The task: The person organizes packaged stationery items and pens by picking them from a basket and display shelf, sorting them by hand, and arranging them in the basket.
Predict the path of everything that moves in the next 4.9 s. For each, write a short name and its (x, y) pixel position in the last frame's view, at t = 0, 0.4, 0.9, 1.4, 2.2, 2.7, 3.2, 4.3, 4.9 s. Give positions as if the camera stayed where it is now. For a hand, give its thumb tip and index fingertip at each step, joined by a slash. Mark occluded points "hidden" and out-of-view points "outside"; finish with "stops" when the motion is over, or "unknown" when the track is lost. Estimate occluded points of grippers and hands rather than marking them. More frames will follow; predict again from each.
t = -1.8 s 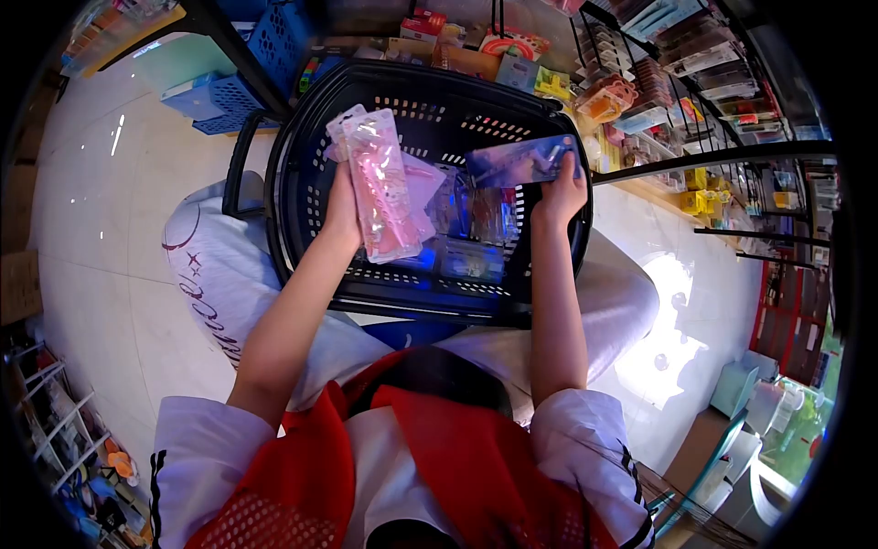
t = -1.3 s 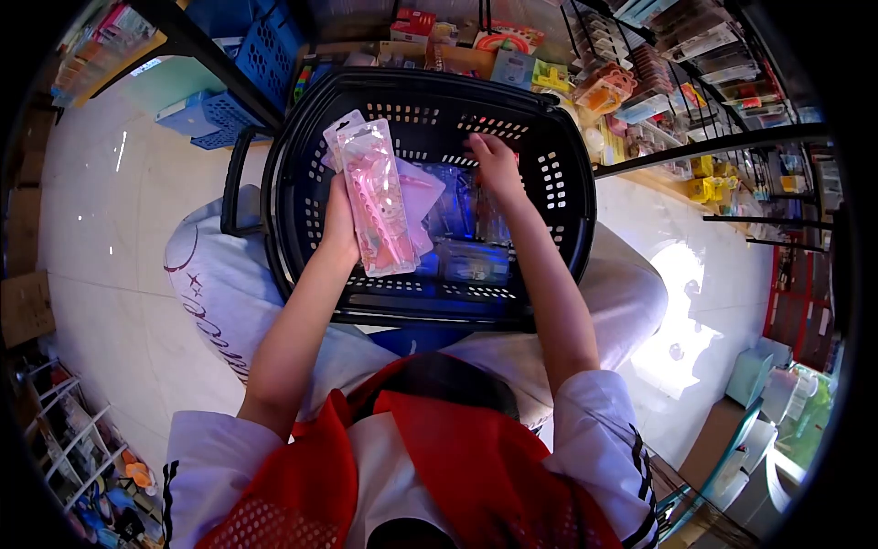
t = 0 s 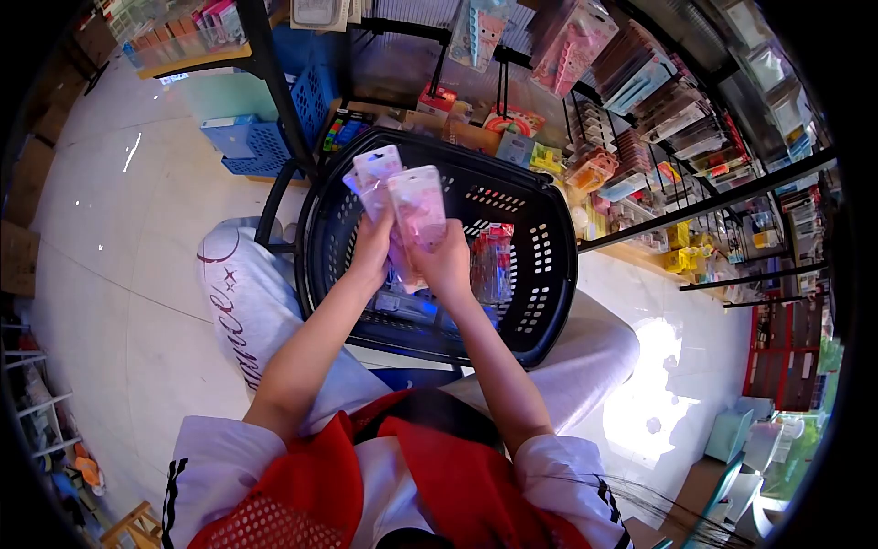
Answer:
bunch of pink pen packs: (416, 220) (518, 214) (429, 223) (507, 209) (428, 253) (464, 234) (485, 232) (564, 221) (530, 229)
lilac pen pack: (377, 188) (374, 175) (393, 173) (398, 203) hidden hidden (413, 219) hidden (480, 229)
left hand: (401, 208)/(398, 197) (398, 190)/(392, 180) (391, 202)/(407, 195) (401, 202)/(395, 189) (413, 242)/(424, 230) (420, 238)/(432, 225) (435, 235)/(440, 223) (509, 188)/(523, 207) (483, 210)/(489, 218)
right hand: (409, 242)/(438, 227) (502, 223)/(504, 206) (411, 247)/(428, 218) (504, 231)/(499, 199) (431, 256)/(424, 242) (473, 239)/(470, 220) (499, 246)/(490, 213) (571, 238)/(563, 227) (521, 228)/(521, 229)

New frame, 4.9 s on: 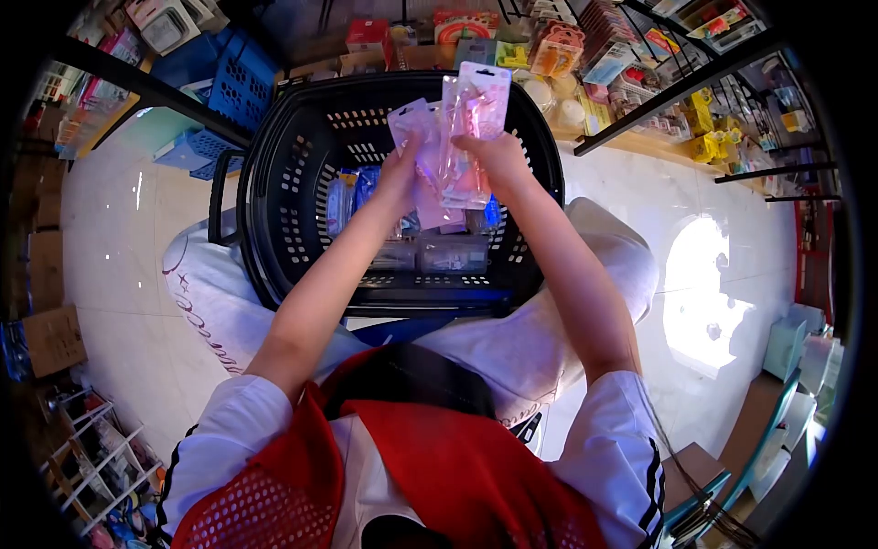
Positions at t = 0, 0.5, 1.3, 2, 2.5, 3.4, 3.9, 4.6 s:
bunch of pink pen packs: (469, 137) (532, 109) (478, 130) (446, 208) (380, 195) (409, 190) (411, 189) (437, 196)
lilac pen pack: (417, 154) (406, 195) (389, 198) (371, 198) hidden hidden hidden hidden
pink pen blister pack: hidden hidden hidden (333, 181) (367, 169) (355, 196) stops
left hand: (411, 133)/(429, 138) (405, 167)/(406, 178) (398, 152)/(408, 158) (324, 144)/(340, 163) (331, 155)/(341, 147) (278, 111)/(286, 102) (284, 138)/(284, 122) (300, 155)/(303, 135)
right hand: (454, 140)/(460, 140) (517, 104)/(516, 95) (468, 134)/(464, 124) (430, 218)/(452, 198) (385, 161)/(383, 168) (386, 203)/(409, 190) (409, 192)/(437, 179) (433, 200)/(458, 192)

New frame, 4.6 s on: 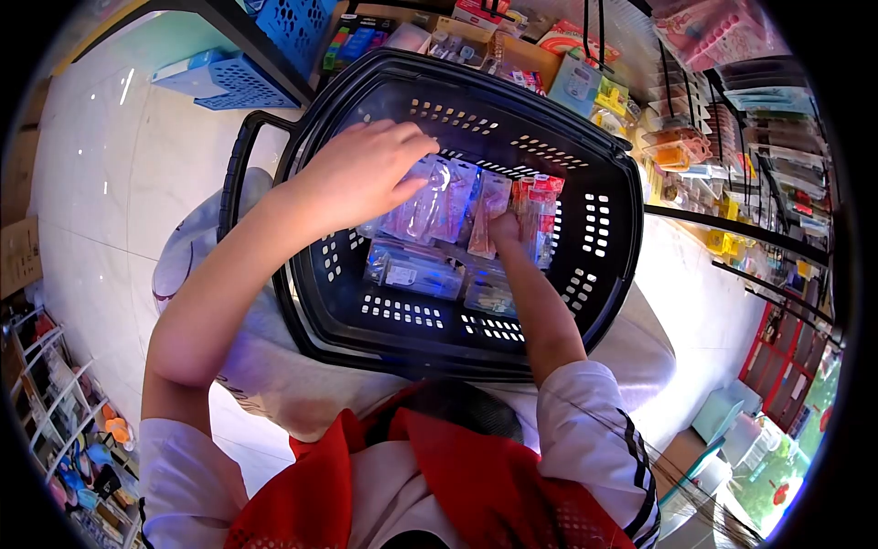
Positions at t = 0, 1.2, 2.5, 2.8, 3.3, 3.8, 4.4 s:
bunch of blue pen packs: hidden outside (520, 248) (498, 233) (520, 183) (410, 137) (389, 121)
pink stationery blister pack: (720, 37) (720, 37) (720, 37) (720, 37) (720, 37) (727, 21) (737, 88)
left hand: (415, 179)/(427, 150) (409, 150)/(418, 117) (434, 306)/(498, 271) (475, 327)/(505, 271) (484, 273)/(463, 147) (410, 193)/(445, 149) (396, 264)/(445, 135)

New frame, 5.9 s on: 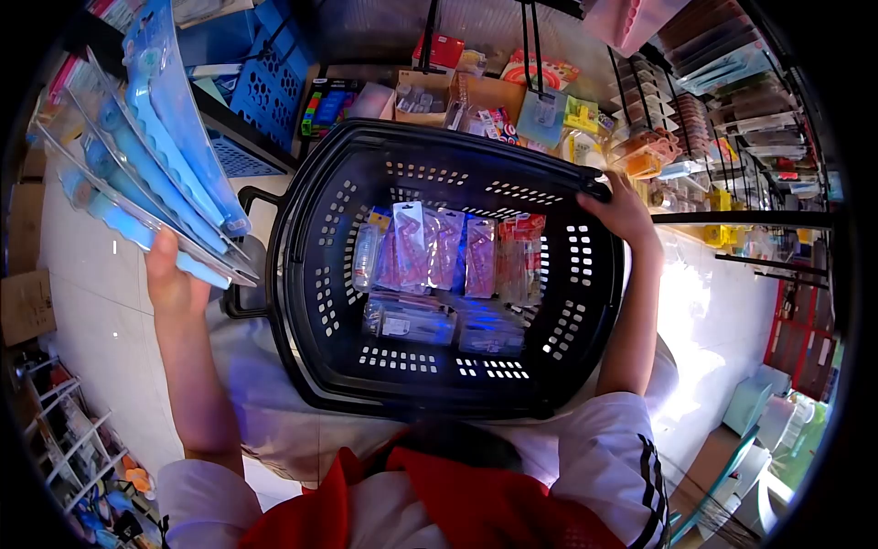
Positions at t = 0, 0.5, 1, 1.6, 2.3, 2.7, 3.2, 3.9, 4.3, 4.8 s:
black shopping basket: (446, 270) (407, 272) (379, 274) (378, 262) stops
bunch of blue pen packs: (154, 158) (197, 195) (201, 223) (229, 257) (250, 182) (174, 174) (153, 241) (162, 253) (168, 187) (358, 270)
clear wrapped stationery case: hidden (476, 128) (476, 128) (477, 137) (613, 181) (587, 216) (462, 238) (448, 262) (448, 262) hidden
left hand: (157, 232)/(180, 181) (214, 276)/(204, 203) (219, 283)/(203, 242) (271, 324)/(256, 274) (263, 246)/(255, 200) (191, 225)/(190, 174) (75, 220)/(90, 175) (75, 217)/(85, 169) (180, 242)/(166, 195) (381, 324)/(339, 288)
right hand: (583, 197)/(608, 174) (548, 216)/(562, 227) (545, 199)/(521, 230) (467, 159)/(487, 153) (618, 213)/(610, 190) (572, 306)/(581, 261) (420, 292)/(411, 271) (329, 332)/(323, 304) (487, 279)/(460, 295) (524, 226)/(524, 232)

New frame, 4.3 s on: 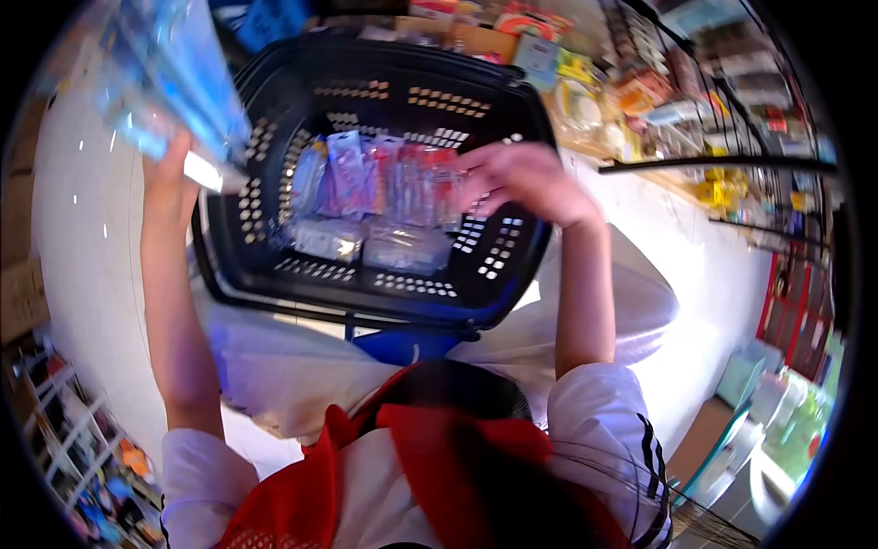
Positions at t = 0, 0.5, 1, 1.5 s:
bunch of blue pen packs: (176, 85) (358, 180) (365, 193) (368, 151)
small white scrap: hidden (518, 167) (459, 133) (555, 147)
left hand: (182, 129)/(170, 101) (382, 231)/(337, 200) (409, 242)/(350, 221) (376, 214)/(356, 183)
right hand: (494, 154)/(467, 177) (520, 166)/(519, 173) (455, 146)/(451, 137) (561, 145)/(563, 140)

